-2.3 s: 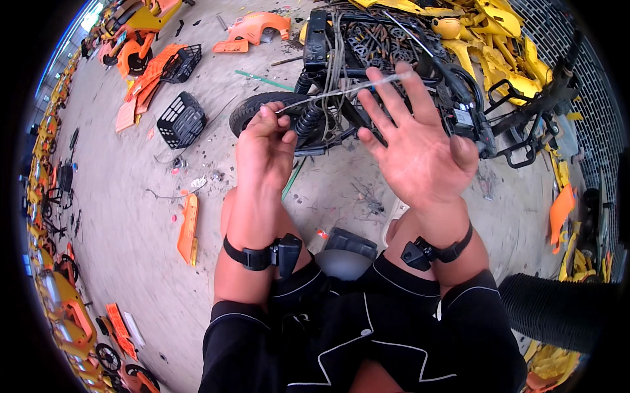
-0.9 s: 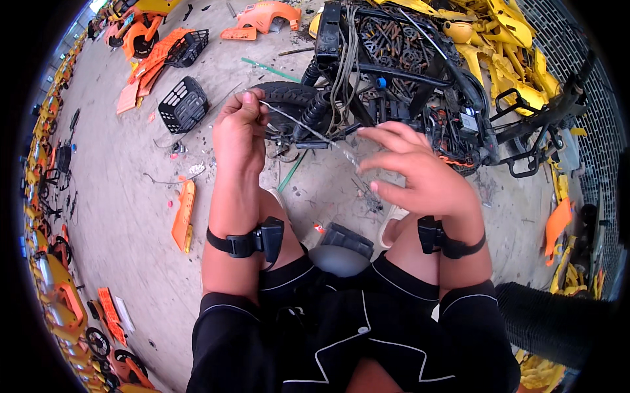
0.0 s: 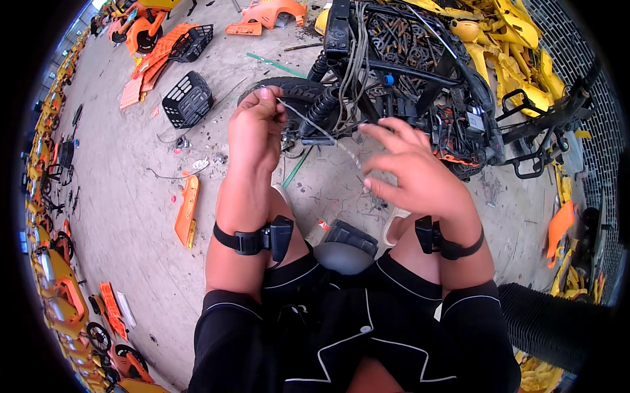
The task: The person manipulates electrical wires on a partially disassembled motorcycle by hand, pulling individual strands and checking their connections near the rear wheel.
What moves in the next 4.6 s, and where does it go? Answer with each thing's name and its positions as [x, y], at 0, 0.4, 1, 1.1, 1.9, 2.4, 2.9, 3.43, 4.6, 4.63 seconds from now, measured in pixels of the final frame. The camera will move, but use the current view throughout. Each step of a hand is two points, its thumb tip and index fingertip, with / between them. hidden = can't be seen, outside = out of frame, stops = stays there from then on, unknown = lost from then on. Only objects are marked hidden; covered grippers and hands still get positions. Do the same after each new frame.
thin white twisted wire: [328, 136] [362, 74] [330, 99] [341, 91] [343, 94] [342, 117] [348, 167] [311, 167] [290, 143] [290, 144]
left hand: [267, 87]/[278, 89] [293, 89]/[305, 93] [257, 85]/[268, 86] [263, 87]/[275, 89] [264, 91]/[273, 93] [294, 121]/[296, 125] [334, 206]/[338, 194] [250, 186]/[247, 189] [197, 149]/[209, 147] [196, 151]/[208, 150]
right hand: [374, 185]/[372, 170] [384, 114]/[415, 60] [424, 145]/[390, 113] [433, 136]/[399, 95] [400, 98]/[408, 72] [385, 108]/[383, 92] [352, 157]/[345, 151] [351, 160]/[346, 151] [382, 145]/[371, 138] [384, 146]/[371, 139]

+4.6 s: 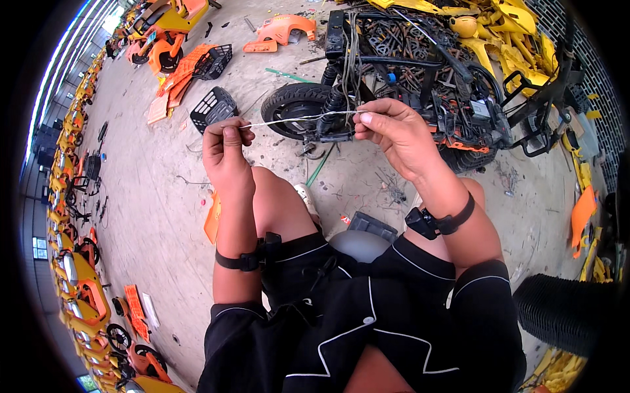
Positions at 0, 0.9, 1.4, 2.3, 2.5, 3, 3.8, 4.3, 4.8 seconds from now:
thin white twisted wire: [300, 117] [277, 150] [298, 143] [322, 126] [326, 125] [317, 130] [300, 137] [285, 123] [309, 134]
left hand: [230, 126]/[239, 127] [198, 146]/[204, 144] [244, 137]/[250, 141] [251, 143]/[261, 141] [260, 147]/[268, 144] [267, 123]/[274, 125] [269, 107]/[273, 111] [224, 103]/[232, 101] [259, 158]/[264, 151]
right hand: [371, 112]/[362, 109] [342, 154]/[333, 136] [352, 155]/[346, 146] [381, 103]/[373, 102] [386, 98]/[378, 96] [372, 139]/[365, 133] [321, 191]/[318, 188] [335, 152]/[326, 146] [351, 128]/[347, 128]

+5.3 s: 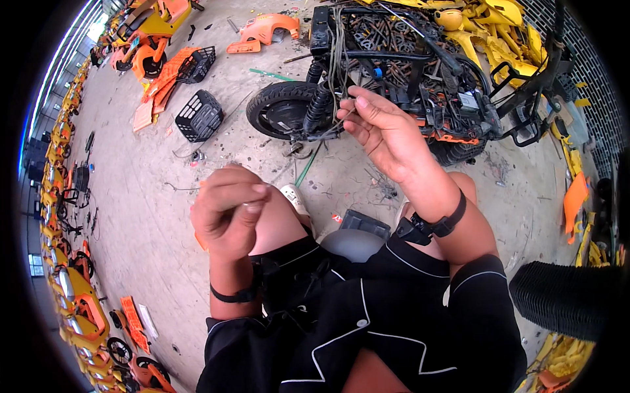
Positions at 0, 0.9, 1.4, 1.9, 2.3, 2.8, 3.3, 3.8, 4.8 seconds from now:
thin white twisted wire: [310, 147] [296, 152] [303, 121] [308, 103] [318, 101] [333, 85] [341, 81] [324, 124] [310, 108]
left hand: [266, 200]/[262, 193] [282, 114]/[283, 121] [261, 91]/[266, 94] [257, 82]/[263, 82] [271, 82]/[277, 82] [279, 91]/[285, 87] [282, 96]/[288, 89] [277, 89]/[285, 92] [266, 82]/[271, 84]
right hand: [364, 97]/[351, 96] [322, 215]/[317, 210] [334, 168]/[327, 164] [351, 128]/[347, 122] [361, 124]/[363, 121] [390, 80]/[382, 85] [409, 70]/[400, 69] [374, 158]/[369, 152] [356, 134]/[352, 134]

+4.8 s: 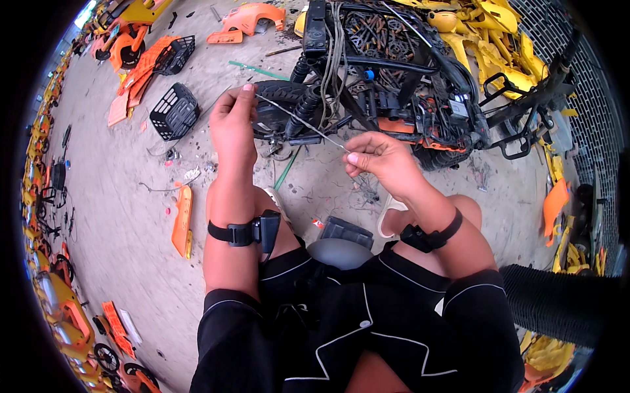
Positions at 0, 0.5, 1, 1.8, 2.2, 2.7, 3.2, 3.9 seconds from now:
thin white twisted wire: [300, 121] [319, 115] [333, 111] [307, 117] [309, 148] [346, 116] [295, 156] [317, 150]
left hand: [250, 87]/[256, 89] [267, 94]/[269, 98] [285, 112]/[286, 124] [251, 107]/[256, 110] [270, 116]/[272, 116] [270, 104]/[274, 116] [250, 93]/[260, 96] [283, 117]/[285, 117]
right hand: [351, 153]/[345, 151] [359, 139]/[358, 141] [397, 114]/[394, 102] [373, 124]/[362, 119] [341, 176]/[336, 178] [416, 131]/[412, 128] [359, 167]/[357, 159] [353, 169]/[349, 164]

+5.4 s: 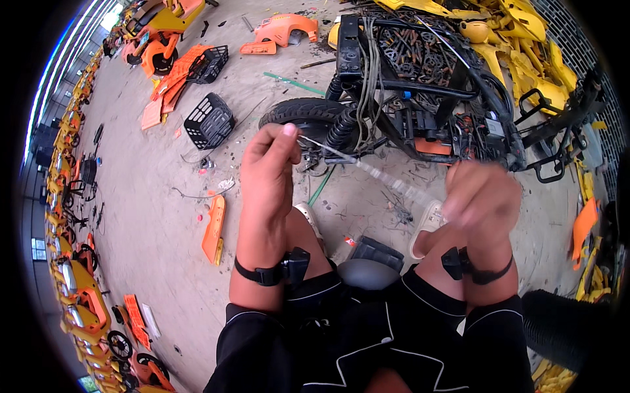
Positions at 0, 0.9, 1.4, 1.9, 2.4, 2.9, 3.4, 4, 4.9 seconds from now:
thin white twisted wire: [366, 168] [339, 157] [357, 150] [376, 125] [388, 146] [352, 171] [340, 164] [386, 186] [390, 190]
left hand: [287, 128]/[294, 135] [290, 107]/[296, 109] [320, 116]/[324, 118] [336, 148]/[332, 147] [346, 177]/[338, 169] [318, 119]/[322, 129] [338, 122]/[341, 131] [368, 143]/[368, 138] [362, 153]/[367, 145]
right hand: [458, 218]/[457, 220] [393, 167]/[390, 165] [399, 158]/[396, 155] [430, 125]/[420, 125] [447, 117]/[437, 116] [406, 255]/[403, 246] [357, 218]/[355, 214] [385, 147]/[381, 134] [370, 149]/[374, 146]

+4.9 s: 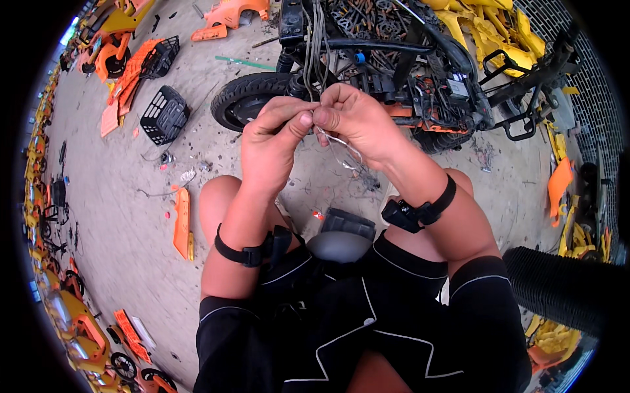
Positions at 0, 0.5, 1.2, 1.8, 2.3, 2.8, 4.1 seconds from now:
thin white twisted wire: [345, 153] [319, 130] [316, 117] [317, 96] [321, 98] [311, 105] [315, 119]
left hand: [310, 117]/[314, 108] [277, 99]/[284, 102] [273, 95]/[280, 99] [277, 87]/[286, 87] [286, 84]/[295, 85] [271, 87]/[283, 85] [270, 98]/[284, 103]
right hand: [316, 111]/[322, 108] [335, 98]/[317, 123] [340, 119]/[330, 126] [350, 104]/[341, 98] [355, 96]/[342, 97] [357, 99]/[342, 98] [342, 119]/[327, 114]

